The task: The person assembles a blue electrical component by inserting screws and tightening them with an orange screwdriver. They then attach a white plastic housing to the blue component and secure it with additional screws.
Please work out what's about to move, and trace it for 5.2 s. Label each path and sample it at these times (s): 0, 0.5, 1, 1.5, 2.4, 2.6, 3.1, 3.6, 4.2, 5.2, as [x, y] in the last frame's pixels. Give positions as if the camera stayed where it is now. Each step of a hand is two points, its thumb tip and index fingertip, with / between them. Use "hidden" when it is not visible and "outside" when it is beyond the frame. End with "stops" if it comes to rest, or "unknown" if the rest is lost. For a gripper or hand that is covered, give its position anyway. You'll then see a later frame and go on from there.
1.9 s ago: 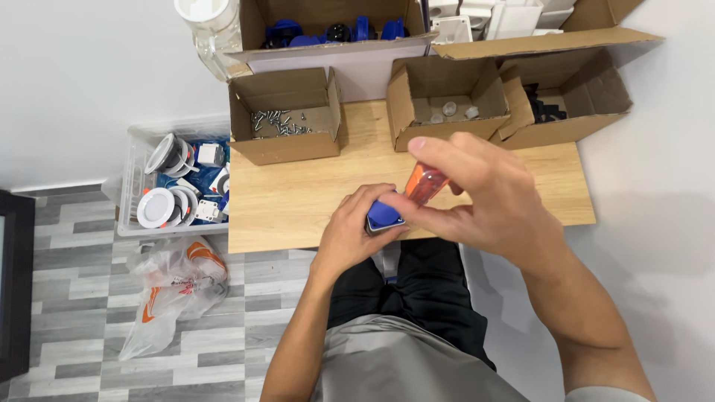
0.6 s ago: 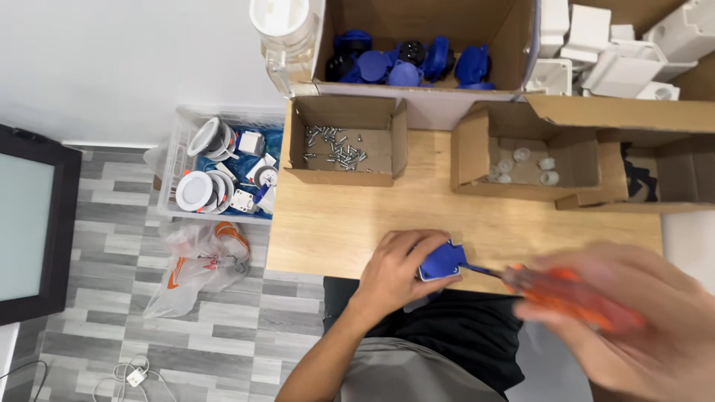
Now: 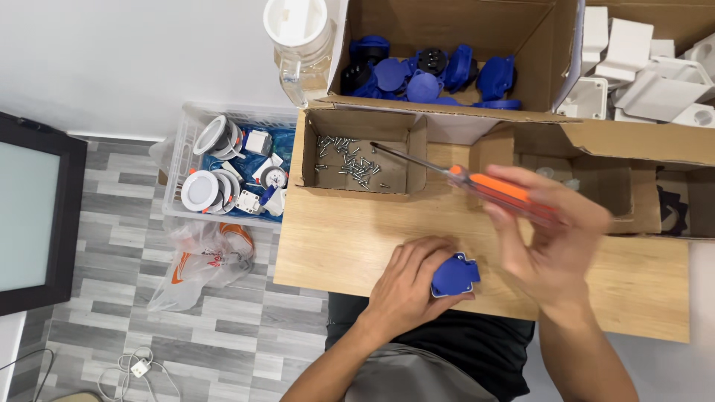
orange-handled screwdriver: [478, 184] [455, 188] [452, 192] [523, 233] [551, 290] [551, 293] [564, 307] [571, 318] [576, 310] [654, 343]
small silver screw: hidden hidden hidden [385, 180] [422, 256] [419, 259] [422, 263] [424, 265] [423, 272] [482, 289]
left hand: [472, 299]/[454, 251] [473, 295]/[452, 245] [473, 301]/[452, 247] [465, 308]/[443, 253] [424, 267]/[427, 249] [421, 268]/[427, 254] [424, 266]/[424, 258] [424, 265]/[429, 259] [418, 265]/[425, 263] [460, 309]/[443, 273]
right hand: [490, 204]/[516, 194] [458, 199]/[493, 190] [454, 201]/[483, 195] [548, 251]/[603, 255] [587, 310]/[623, 303] [586, 312]/[623, 304] [599, 331]/[644, 328] [606, 343]/[658, 357] [617, 334]/[705, 343] outside

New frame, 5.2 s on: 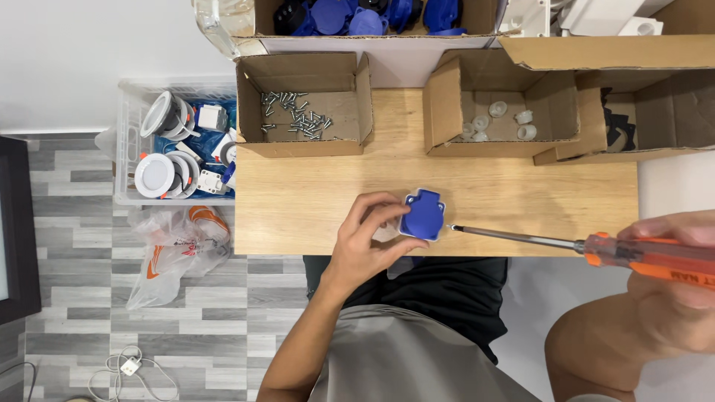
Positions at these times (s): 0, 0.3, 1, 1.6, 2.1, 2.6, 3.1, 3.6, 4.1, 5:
orange-handled screwdriver: [614, 250] [615, 254] [567, 227] [554, 201] [554, 201] [569, 193] [546, 201] [565, 196] [551, 222] [544, 218]
blue socket with white housing: [422, 217] [427, 222] [426, 235] stops
small silver screw: [451, 227] [454, 237] [457, 223] [483, 219] [491, 218] [482, 218] [485, 220] [494, 218] hidden hidden
left hand: [428, 243]/[407, 210] [430, 249]/[427, 202] [448, 260]/[436, 208] [466, 269]/[466, 215] [464, 266]/[461, 215] stops
right hand: [693, 278]/[681, 232] [654, 278]/[653, 231] [570, 266]/[558, 198] [497, 208]/[582, 127] [518, 207]/[554, 147] [535, 216]/[585, 112] [496, 222]/[536, 153] [542, 210]/[571, 136] [472, 227]/[535, 170] [484, 218]/[536, 165]

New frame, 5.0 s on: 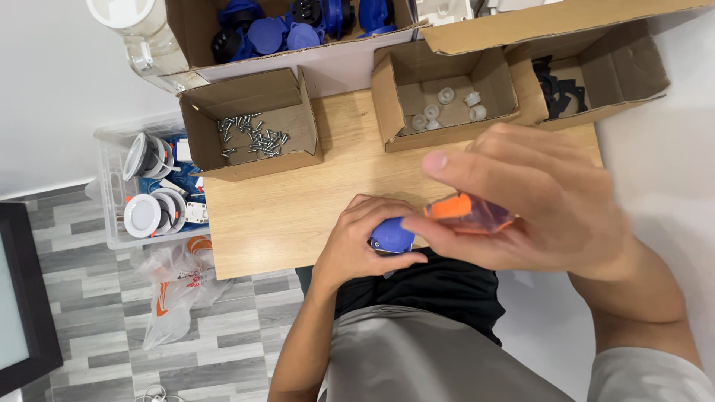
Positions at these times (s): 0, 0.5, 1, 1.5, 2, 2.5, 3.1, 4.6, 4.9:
orange-handled screwdriver: [456, 211] [457, 217] [457, 219] [464, 217] [484, 238] [452, 213] [463, 216] [466, 229] [455, 228]
right hand: [408, 218]/[433, 163] [418, 241]/[431, 177] [467, 235]/[445, 194] [394, 240]/[442, 187] [510, 242]/[458, 210] [422, 247]/[448, 183] [447, 239]/[465, 184] [401, 216]/[463, 186] [433, 243]/[451, 197]

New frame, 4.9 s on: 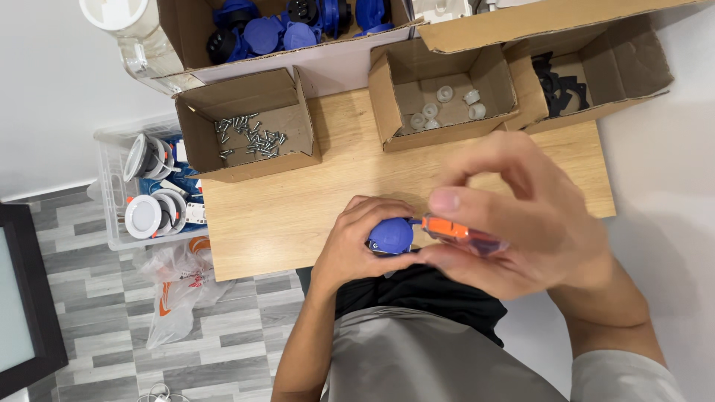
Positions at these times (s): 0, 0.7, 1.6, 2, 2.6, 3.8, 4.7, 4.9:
orange-handled screwdriver: [449, 230] [461, 223] [453, 233] [458, 218] [513, 170] [344, 143] [484, 249] [485, 249]
blue socket with white housing: [390, 237] [389, 236] [390, 235] [393, 238] [392, 235] [375, 221] stops
small silver screw: hidden hidden hidden hidden hidden [218, 135] [339, 247] [339, 251]
left hand: [424, 261]/[411, 215] [426, 260]/[411, 216] [424, 262]/[411, 215] [426, 266]/[411, 217] [422, 261]/[401, 215] [400, 240]/[367, 201] [350, 251]/[342, 238] [345, 253]/[344, 244]
right hand: [427, 245]/[444, 199] [422, 249]/[457, 170] [440, 243]/[454, 213] [428, 240]/[476, 185] [614, 175]/[589, 156] [361, 151]/[415, 137] [517, 261]/[558, 242] [518, 261]/[560, 242]

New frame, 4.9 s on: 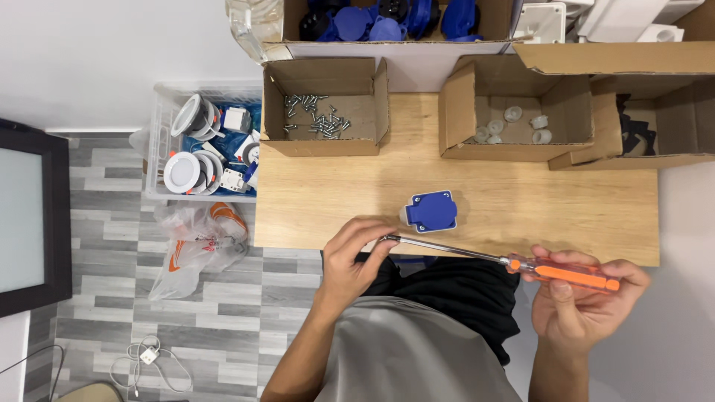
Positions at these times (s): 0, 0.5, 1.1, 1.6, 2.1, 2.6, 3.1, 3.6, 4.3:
orange-handled screwdriver: [525, 266] [532, 270] [559, 296] [598, 304] [600, 253] [551, 235] [541, 233] [534, 214] [535, 199]
blue socket with white housing: [431, 211] [431, 211] [431, 211] [431, 211] [433, 214] [438, 220] [437, 228] stops
small silver screw: [384, 237] [389, 243] [409, 252] [430, 262] [463, 227] stops
left hand: [395, 238]/[395, 229] [395, 243]/[398, 236] [420, 281]/[419, 269] [428, 292]/[423, 259] [444, 240]/[429, 198] [452, 231]/[461, 202] [457, 231]/[458, 219] stops
right hand: [559, 283]/[605, 273] [564, 284]/[607, 276] [571, 323]/[658, 309] outside/[614, 331] [608, 274]/outside [562, 246]/[638, 202] [492, 212]/[562, 173] [537, 229]/[549, 162] [503, 208]/[553, 165]

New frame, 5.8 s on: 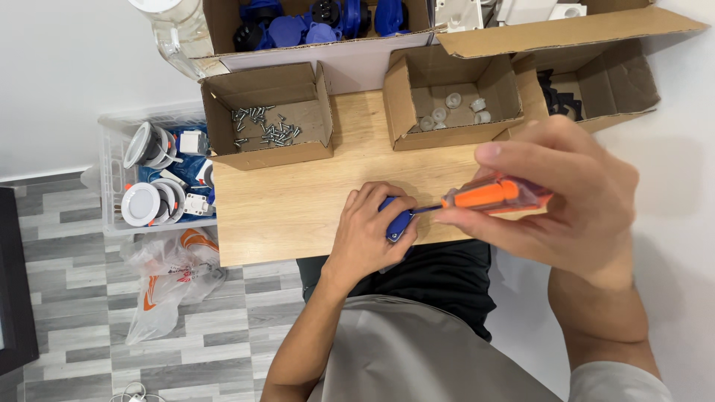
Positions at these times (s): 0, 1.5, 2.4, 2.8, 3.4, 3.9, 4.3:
orange-handled screwdriver: [480, 198] [472, 194] [476, 202] [469, 203] [470, 196] [466, 199] [461, 211]
right hand: [439, 216]/[487, 152] [414, 197]/[479, 141] [447, 205]/[473, 152] [414, 218]/[475, 163] [436, 214]/[466, 145] [403, 221]/[473, 150] [470, 218]/[442, 204]

